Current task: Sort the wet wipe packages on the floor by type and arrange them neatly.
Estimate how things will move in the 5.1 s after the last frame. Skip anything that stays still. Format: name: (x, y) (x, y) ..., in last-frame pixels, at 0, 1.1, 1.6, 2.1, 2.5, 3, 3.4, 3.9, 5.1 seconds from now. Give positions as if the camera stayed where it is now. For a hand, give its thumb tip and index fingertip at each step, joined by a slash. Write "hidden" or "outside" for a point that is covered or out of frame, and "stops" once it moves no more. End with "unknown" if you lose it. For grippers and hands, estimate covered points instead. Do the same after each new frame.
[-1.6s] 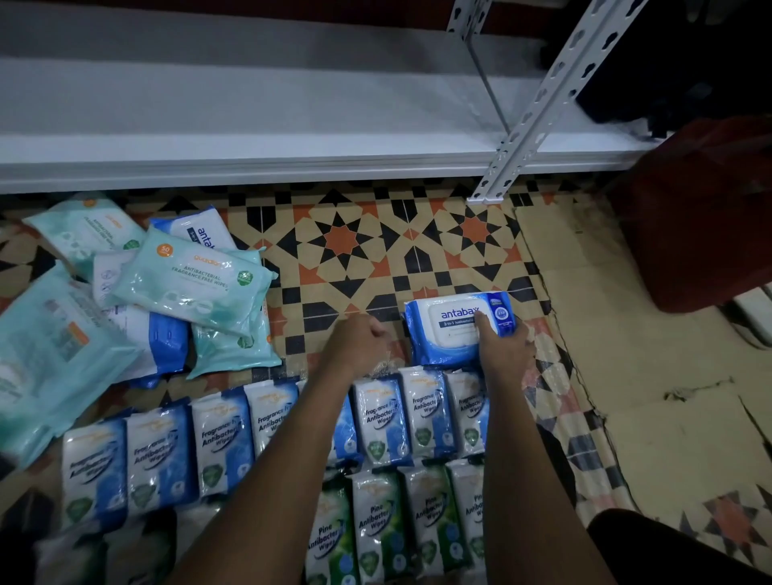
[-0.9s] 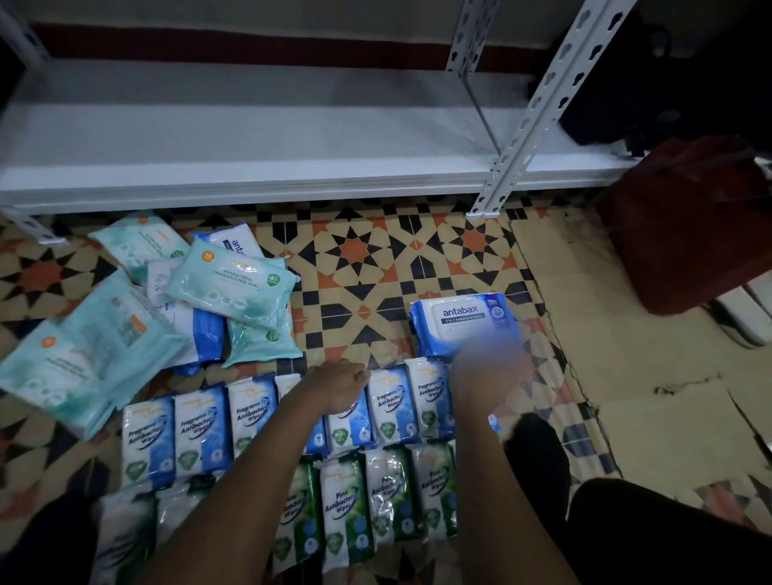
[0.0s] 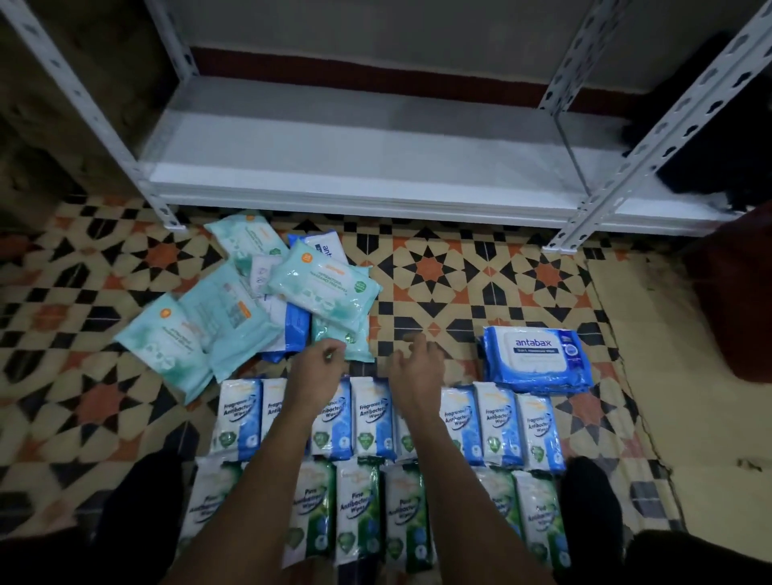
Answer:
blue Antabax wipes pack: (280, 311) (280, 311) (286, 298) (299, 276) (346, 264) (461, 281) (441, 306) (508, 316) (551, 349)
mint green wipes pack: (323, 285) (333, 287) (345, 293) (378, 288) (422, 278) stops
left hand: (340, 347)/(344, 347) (312, 336)/(304, 343) (324, 316)/(323, 334) (282, 227)/(292, 254) (289, 202)/(307, 217) (435, 261)/(426, 258) (434, 289)/(424, 257) (476, 322)/(454, 307) (525, 360)/(508, 332)
right hand: (399, 352)/(407, 340) (353, 311)/(360, 319) (374, 324)/(370, 328) (380, 329)/(378, 334) (421, 305)/(409, 311) (503, 299)/(506, 291) (460, 310)/(469, 259) (508, 324)/(529, 305) (551, 357)/(565, 370)

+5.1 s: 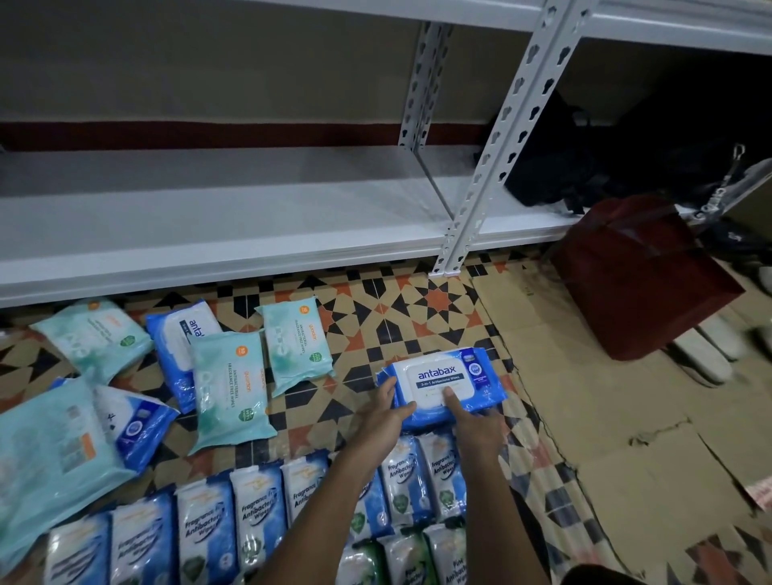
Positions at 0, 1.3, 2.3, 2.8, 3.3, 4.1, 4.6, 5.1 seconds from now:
blue Antabax wipes pack: (183, 346) (183, 346) (170, 371) (257, 412) (285, 449) (312, 419) (302, 420) (303, 438)
left hand: (413, 404)/(397, 375) (185, 408)/(186, 411) (144, 369)/(134, 377) (263, 456)/(263, 462) (253, 449)/(242, 433) (273, 437)/(271, 441) (260, 429)/(254, 399) (170, 423)/(183, 407)
right hand: (443, 391)/(461, 398) (303, 416)/(296, 427) (262, 397)/(255, 398) (276, 399)/(284, 391) (320, 416)/(334, 395) (324, 421)/(323, 398) (328, 424)/(319, 414) (328, 429)/(317, 413)

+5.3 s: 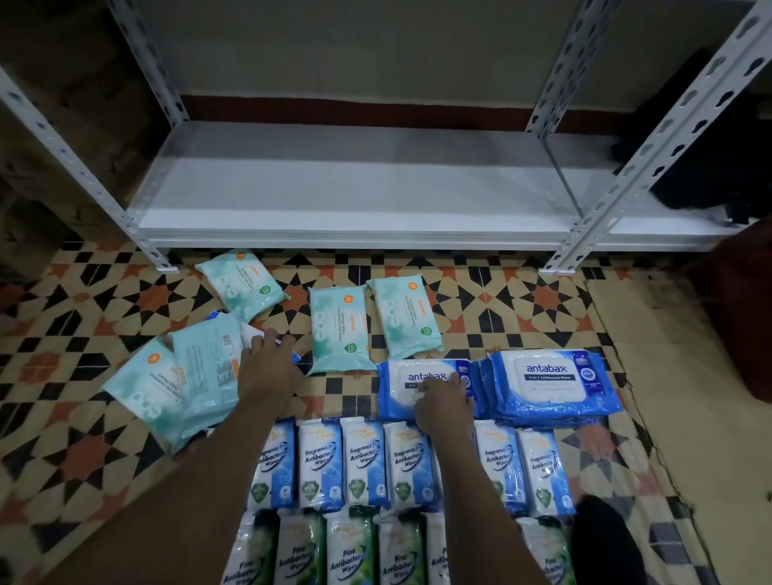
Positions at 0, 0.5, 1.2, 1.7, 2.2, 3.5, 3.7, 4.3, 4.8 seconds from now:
blue Antabax wipes pack: (258, 343) (277, 364) (366, 329) (396, 362) (413, 375) (434, 385) stops
mint green wipes pack: (340, 328) (340, 328) (340, 328) (340, 328) (340, 328) (340, 328) (340, 328) (340, 343) (331, 374)
left hand: (287, 364)/(289, 338) (285, 340)/(292, 338) (353, 271)/(361, 267) (308, 340)/(325, 327) (372, 376)/(367, 384) (387, 402)/(390, 400) (353, 375)/(368, 367) (339, 394)/(335, 394) (343, 391)/(336, 353)
right hand: (429, 397)/(419, 381) (430, 402)/(418, 386) (366, 327)/(367, 304) (431, 359)/(434, 350) (445, 373)/(448, 369) (407, 392)/(438, 366) stops

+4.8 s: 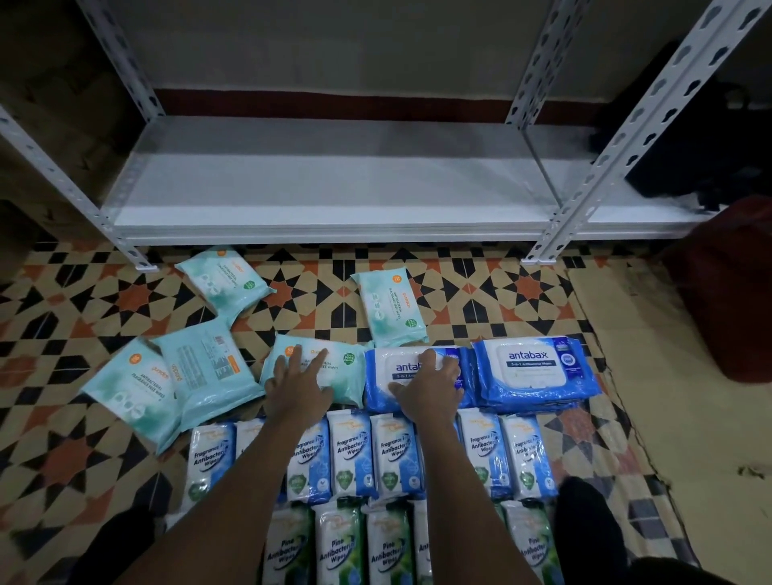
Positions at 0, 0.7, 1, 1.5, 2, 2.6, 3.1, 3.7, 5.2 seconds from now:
mint green wipes pack: (391, 306) (391, 306) (391, 306) (377, 297) (335, 308) (310, 373) (296, 374) (299, 382) (299, 382)
mint green wipes pack: (207, 369) (207, 369) (207, 369) (207, 369) (207, 369) (207, 369) (207, 369) (207, 364) (269, 379)
left hand: (329, 385)/(321, 347) (336, 399)/(321, 367) (349, 389)/(320, 357) (342, 390)/(328, 354) (282, 353)/(283, 348) (302, 379)/(279, 344) (297, 379)/(275, 352) (231, 386)/(179, 371) (173, 408)/(138, 435)
right hand: (391, 383)/(422, 356) (397, 381)/(427, 352) (389, 344)/(409, 329) (364, 334)/(400, 302) (352, 344)/(370, 298) (349, 410)/(331, 336) (319, 402)/(317, 346) (315, 381)/(319, 339) (291, 394)/(299, 389)

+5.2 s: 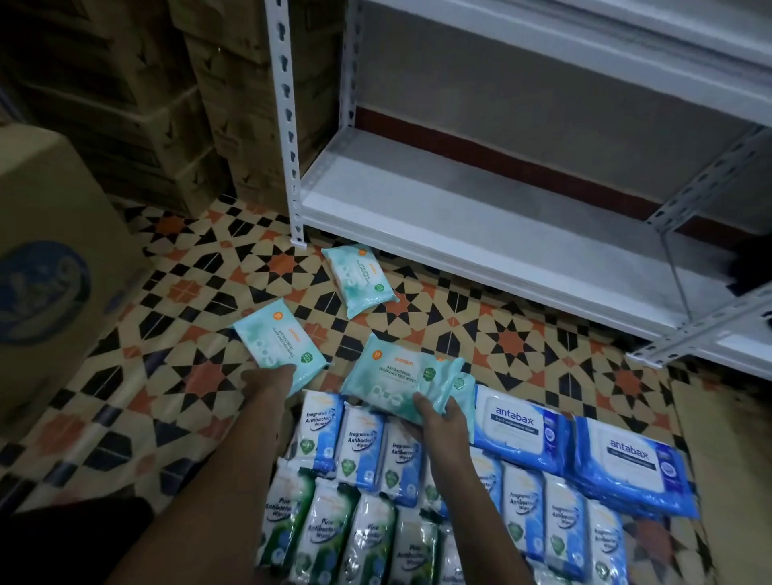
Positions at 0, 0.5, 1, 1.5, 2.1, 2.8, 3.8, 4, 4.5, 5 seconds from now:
mint green wipes pack: (402, 378) (408, 354) (390, 355) (328, 354) (326, 360) (337, 380) stops
mint green wipes pack: (280, 344) (280, 343) (281, 347) (233, 345) (226, 346) (299, 320) (334, 359) (333, 361) (340, 365) (341, 365)
left hand: (298, 369)/(260, 380) (331, 374)/(262, 381) (293, 376)/(284, 390) (242, 378)/(224, 381) (250, 364)/(226, 368) (323, 347)/(299, 334) (332, 368)/(310, 355) (343, 373)/(305, 342) (348, 373)/(296, 349) (345, 370)/(298, 347)
right hand: (414, 398)/(419, 396) (417, 373)/(420, 371) (398, 367)/(401, 376) (348, 362)/(359, 360) (345, 393)/(328, 376) (339, 336)/(347, 329) (375, 380)/(373, 335) (370, 387)/(370, 342) (381, 307)/(395, 297) (379, 297)/(390, 303)

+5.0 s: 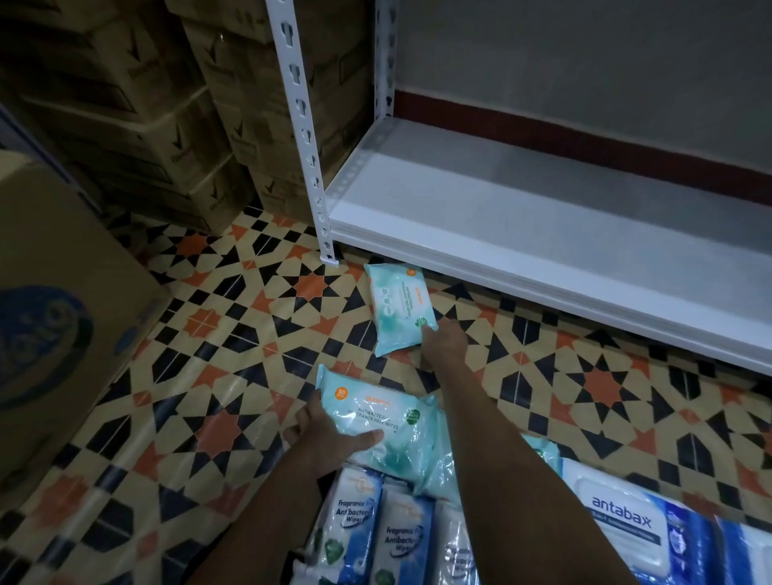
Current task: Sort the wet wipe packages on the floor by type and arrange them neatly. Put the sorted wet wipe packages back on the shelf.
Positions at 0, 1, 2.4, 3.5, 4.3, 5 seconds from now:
mint green wipes pack: (369, 460) (369, 460) hidden outside outside outside
mint green wipes pack: (376, 422) (327, 434) hidden outside outside outside
mint green wipes pack: (402, 308) (371, 418) (318, 234) outside outside outside
left hand: (382, 431)/(327, 390) (288, 370)/(331, 402) (255, 252)/(281, 226) outside outside outside
right hand: (425, 326)/(439, 331) (434, 403)/(417, 392) (437, 275)/(400, 248) outside outside outside

